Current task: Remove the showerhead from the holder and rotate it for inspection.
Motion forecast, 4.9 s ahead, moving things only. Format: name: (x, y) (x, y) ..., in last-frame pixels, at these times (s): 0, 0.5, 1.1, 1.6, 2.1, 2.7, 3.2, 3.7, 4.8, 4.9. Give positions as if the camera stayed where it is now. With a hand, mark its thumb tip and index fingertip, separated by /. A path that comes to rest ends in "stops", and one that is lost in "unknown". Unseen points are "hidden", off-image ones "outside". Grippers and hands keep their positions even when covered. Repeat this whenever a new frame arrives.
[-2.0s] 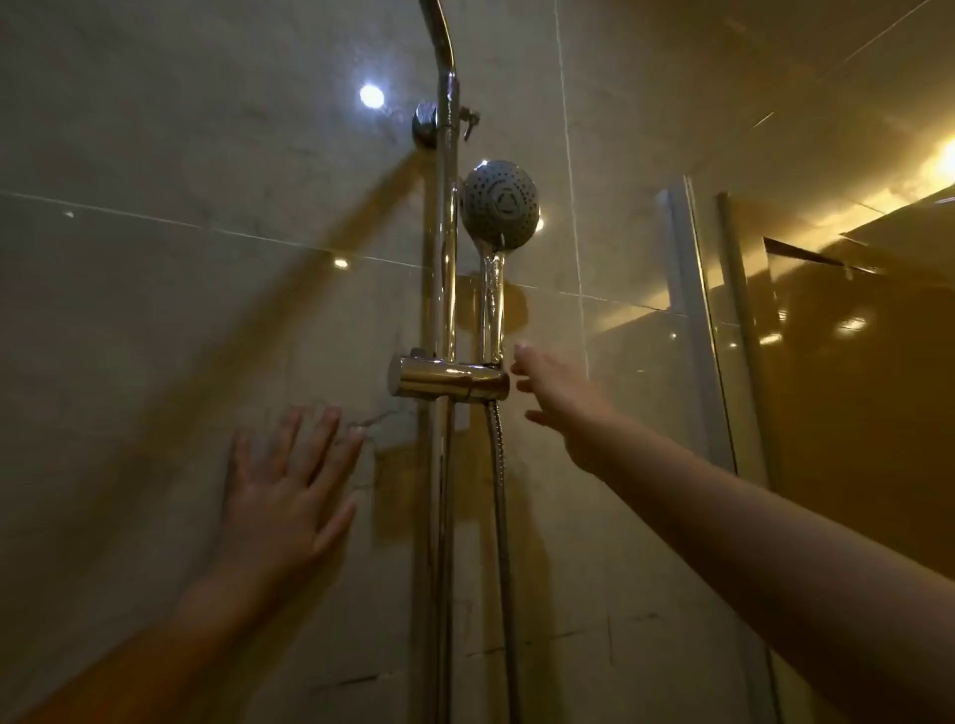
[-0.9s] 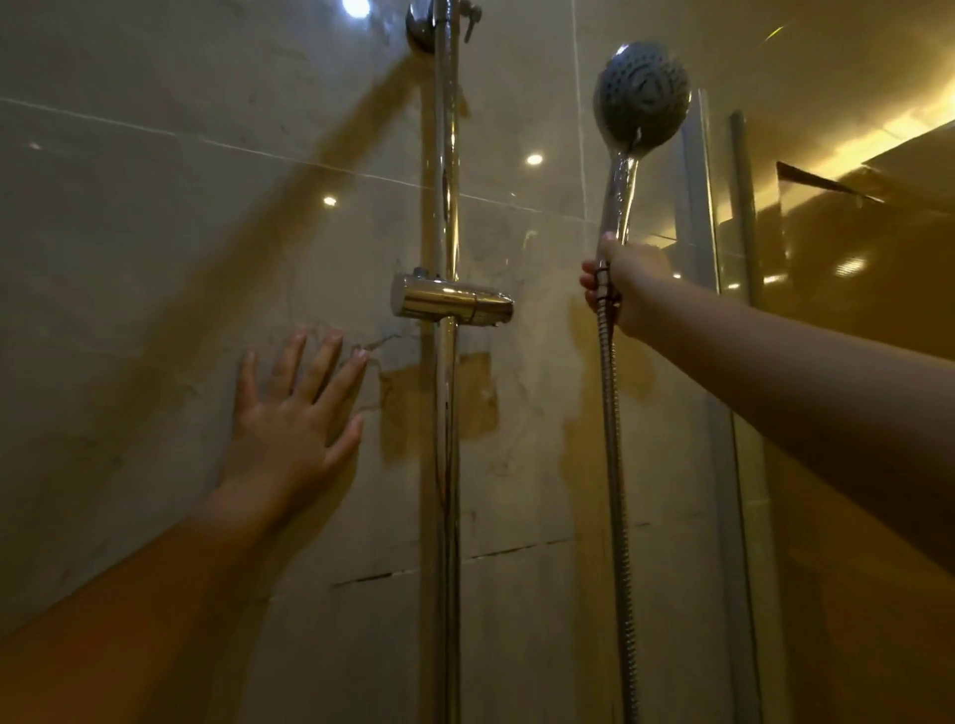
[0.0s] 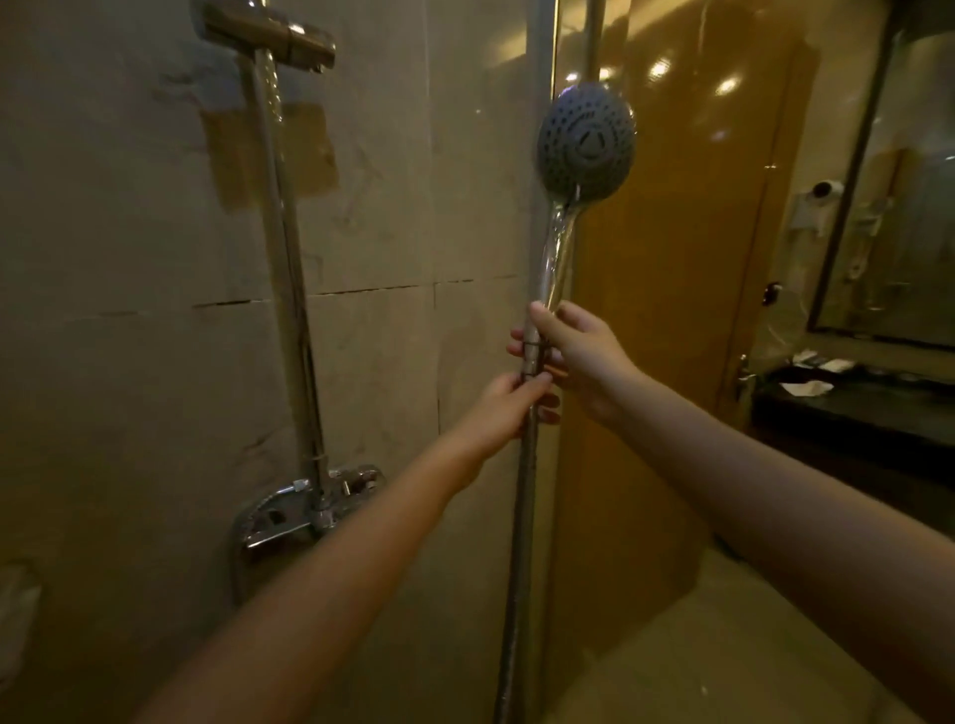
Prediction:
chrome handheld showerhead: (571, 194) (584, 341) (589, 339) (567, 343) (595, 356) (600, 352) (592, 334) (582, 328) (597, 324) (587, 325)
flexible metal shower hose: (521, 552) (517, 661) (527, 647) (530, 646) (528, 650) (545, 676) (549, 662) (548, 653) (561, 616) (566, 612)
left hand: (547, 375)/(564, 383) (571, 482)/(578, 493) (573, 485)/(577, 495) (574, 487)/(575, 490) (563, 500)/(567, 499) (577, 496)/(575, 492) (587, 477)/(584, 469) (580, 471)/(577, 464) (595, 472)/(592, 466) (592, 475)/(590, 467)
right hand: (529, 306)/(525, 315) (541, 435)/(532, 445) (548, 442)/(530, 440) (537, 439)/(514, 435) (536, 456)/(533, 434) (560, 452)/(580, 412) (557, 427)/(586, 395) (574, 418)/(578, 395) (593, 402)/(580, 392) (577, 404)/(573, 393)

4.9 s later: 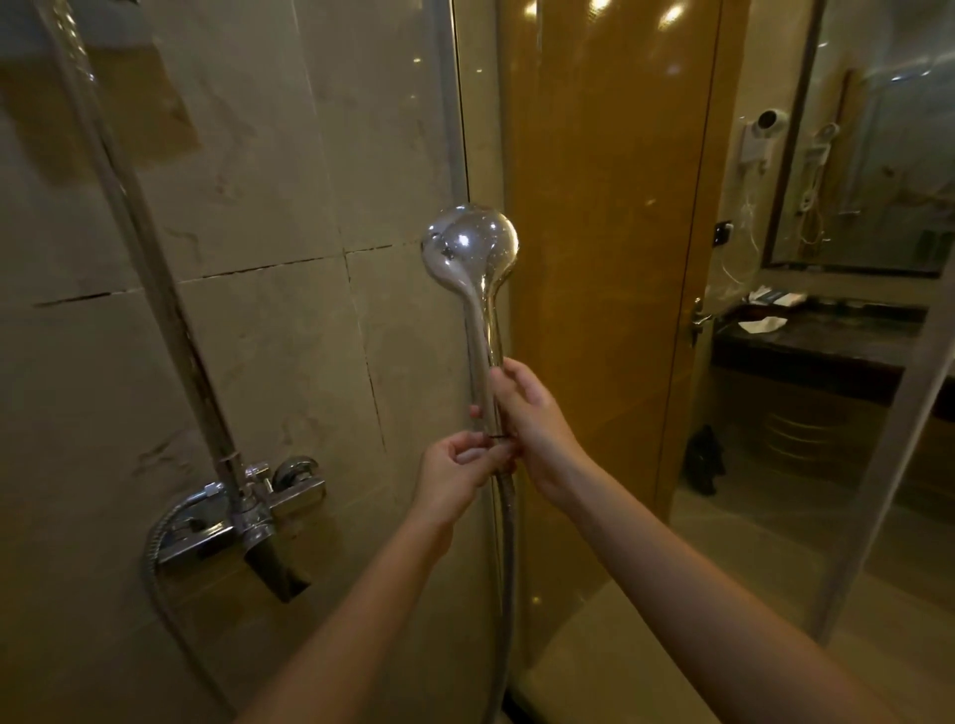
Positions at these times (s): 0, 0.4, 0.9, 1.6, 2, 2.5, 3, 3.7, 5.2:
chrome handheld showerhead: (476, 285) (481, 283) (472, 277) (495, 272) (483, 272) (469, 274) (464, 274) (478, 274) (466, 280)
flexible metal shower hose: (509, 582) (492, 583) (490, 594) (484, 596) (481, 599) (493, 608) (483, 617) stops
left hand: (509, 446)/(510, 437) (495, 448)/(495, 442) (502, 446)/(499, 442) (493, 444)/(490, 433) (492, 441)/(485, 432) (494, 446)/(492, 432) (493, 445)/(490, 432) (494, 445)/(493, 433) (496, 458)/(493, 444)
right hand: (484, 373)/(488, 360) (473, 391)/(497, 353) (464, 381)/(491, 348) (456, 386)/(488, 350) (470, 387)/(488, 355) (464, 384)/(484, 353) (465, 377)/(482, 347) (476, 368)/(487, 339) (475, 371)/(477, 352)

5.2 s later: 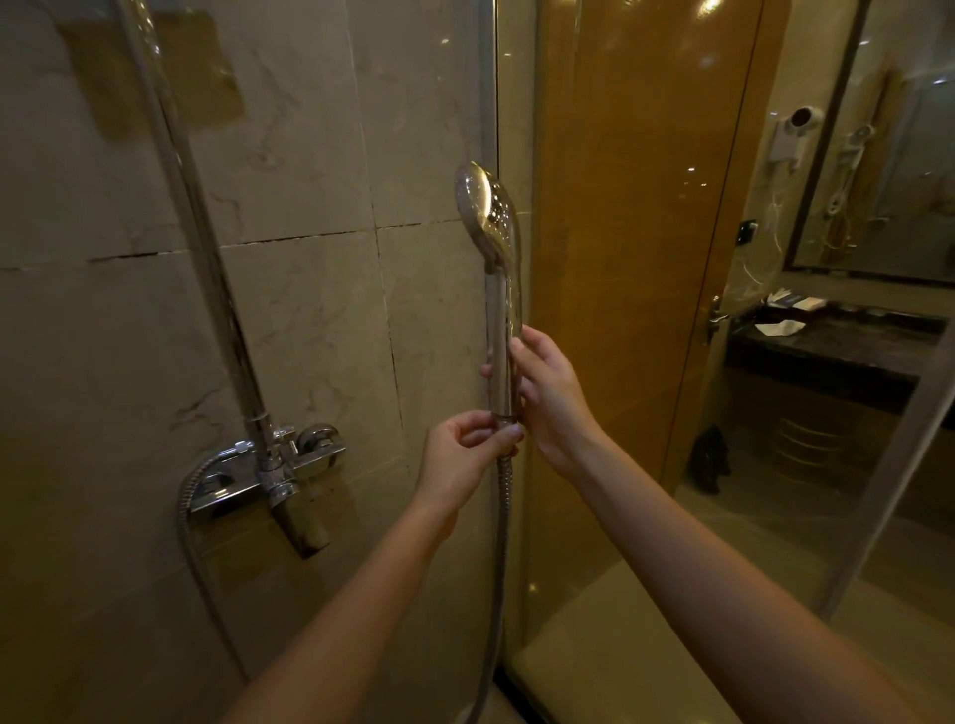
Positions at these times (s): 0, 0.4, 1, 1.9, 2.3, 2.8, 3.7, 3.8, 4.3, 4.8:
chrome handheld showerhead: (500, 257) (505, 256) (518, 269) (522, 271) (521, 266) (508, 270) (511, 266) (509, 262) (492, 257) (511, 264)
left hand: (519, 430)/(515, 417) (516, 433)/(512, 421) (518, 441)/(516, 431) (503, 438)/(519, 429) (507, 436)/(523, 434) (496, 437)/(511, 427) (505, 438)/(522, 433) stops
right hand: (504, 345)/(505, 328) (501, 350)/(495, 336) (487, 361)/(504, 330) (502, 348)/(506, 313) (486, 340)/(484, 309) (500, 337)/(494, 314) (493, 334)/(513, 302) (496, 328)/(510, 300) (479, 330)/(499, 305) (503, 320)/(476, 323)

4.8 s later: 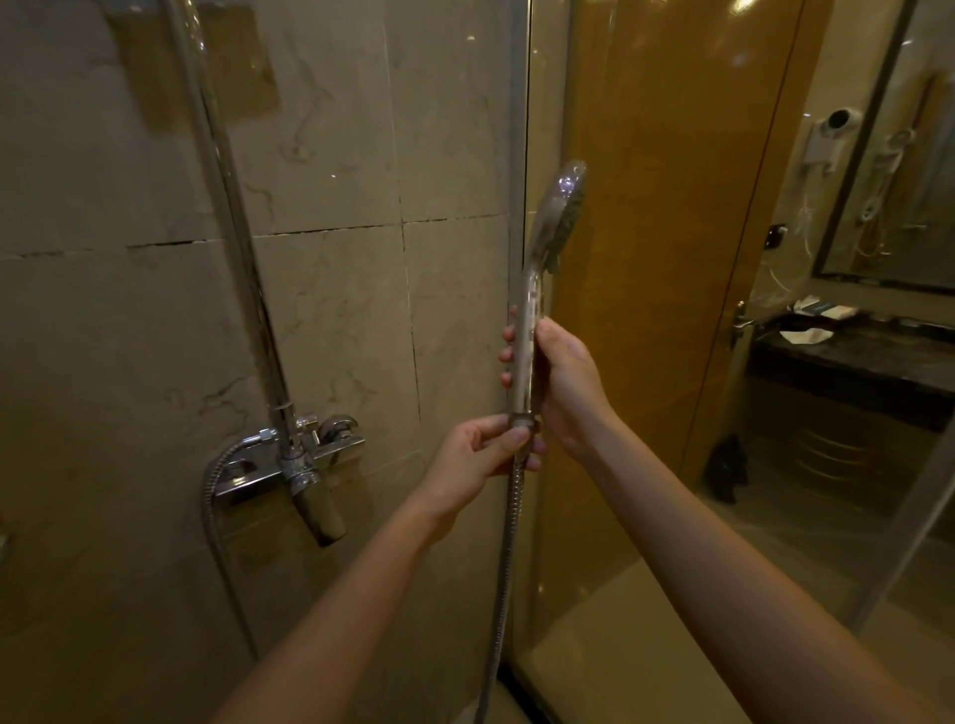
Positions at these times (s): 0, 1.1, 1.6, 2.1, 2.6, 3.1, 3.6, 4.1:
chrome handheld showerhead: (542, 261) (474, 271) (382, 106) outside outside outside outside (258, 254)
flexible metal shower hose: (504, 582) (438, 504) (390, 345) (335, 198) (319, 195) (333, 206) (357, 452) (357, 452)
left hand: (527, 432)/(543, 427) (416, 327)/(422, 316) (170, 93)/(156, 44) (84, 91)/(46, 4) (84, 95)/(46, 9) (83, 96)/(45, 11) (105, 111)/(53, 20) (264, 373)/(270, 359)
right hand: (531, 318)/(504, 320) (417, 336)/(423, 316) (331, 166)/(339, 161) outside outside outside (271, 19)/(296, 46) (213, 334)/(234, 348)

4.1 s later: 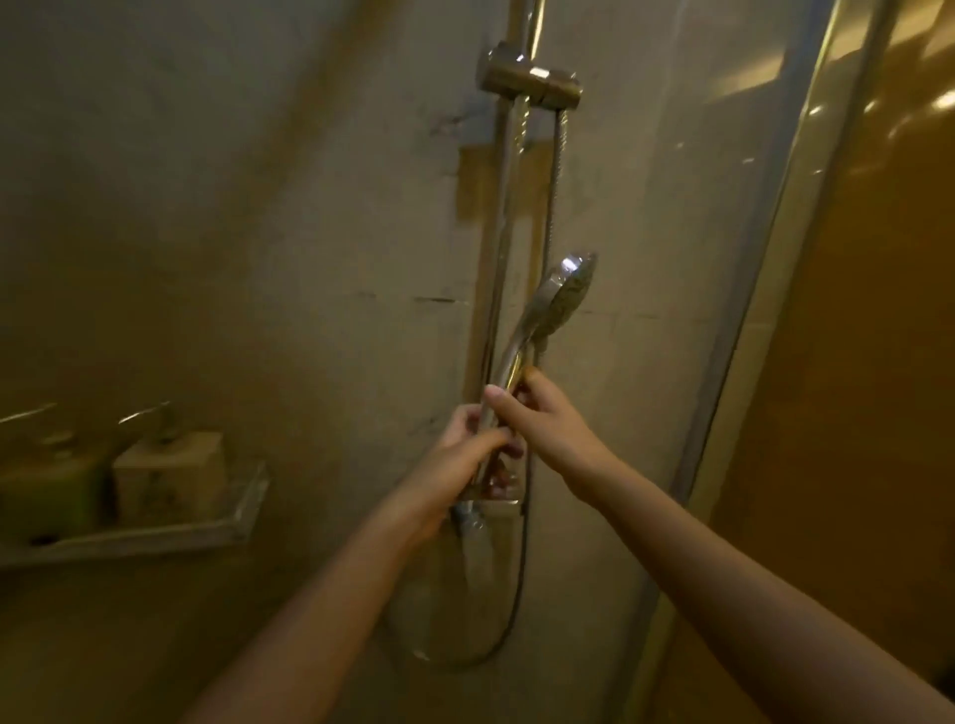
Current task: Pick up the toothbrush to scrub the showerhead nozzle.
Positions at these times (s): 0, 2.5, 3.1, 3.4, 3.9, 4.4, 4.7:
chrome handheld showerhead: (533, 331) (498, 603) (639, 720) (657, 720) outside (652, 717) (647, 723)
white toothbrush: hidden (450, 566) outside outside outside (727, 719) outside
left hand: (508, 428)/(510, 416) (465, 665)/(453, 698) outside outside outside outside outside
right hand: (484, 386)/(492, 400) (477, 624)/(466, 628) outside outside outside outside outside

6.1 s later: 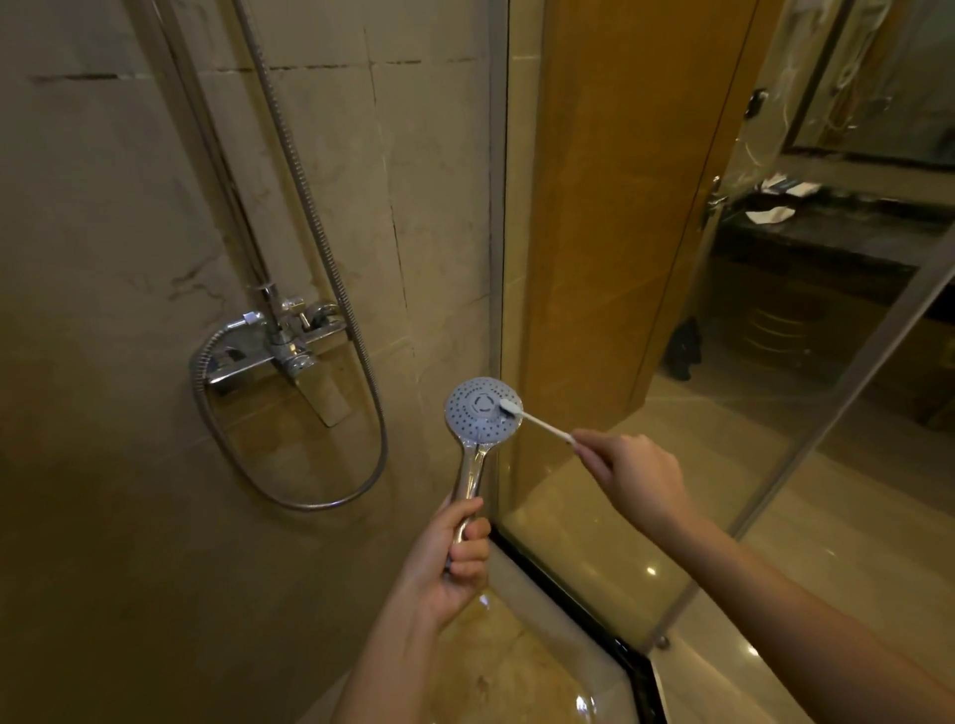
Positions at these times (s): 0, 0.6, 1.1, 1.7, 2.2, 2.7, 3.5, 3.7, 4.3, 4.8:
chrome handheld showerhead: (477, 443) (476, 437) (481, 447) (467, 447) (457, 447) (467, 440) (466, 441) (469, 435) (451, 430) (457, 434)
white toothbrush: (542, 424) (507, 427) (500, 421) (496, 416) (482, 415) (508, 404) (508, 422) (499, 423) (507, 411) (516, 408)
left hand: (487, 504)/(468, 517) (484, 499)/(470, 505) (491, 510)/(488, 496) (481, 513)/(479, 483) (473, 520)/(456, 473) (463, 483)/(472, 469) (470, 492)/(473, 482) (472, 489)/(475, 471) (458, 483)/(453, 478) (462, 488)/(460, 483)
right hand: (569, 445)/(561, 437) (540, 438)/(533, 438) (529, 434)/(520, 430) (528, 428)/(518, 427) (513, 430)/(504, 427) (534, 426)/(521, 429) (538, 430)/(536, 446) (535, 430)/(534, 443) (539, 420)/(536, 432) (549, 418)/(546, 430)

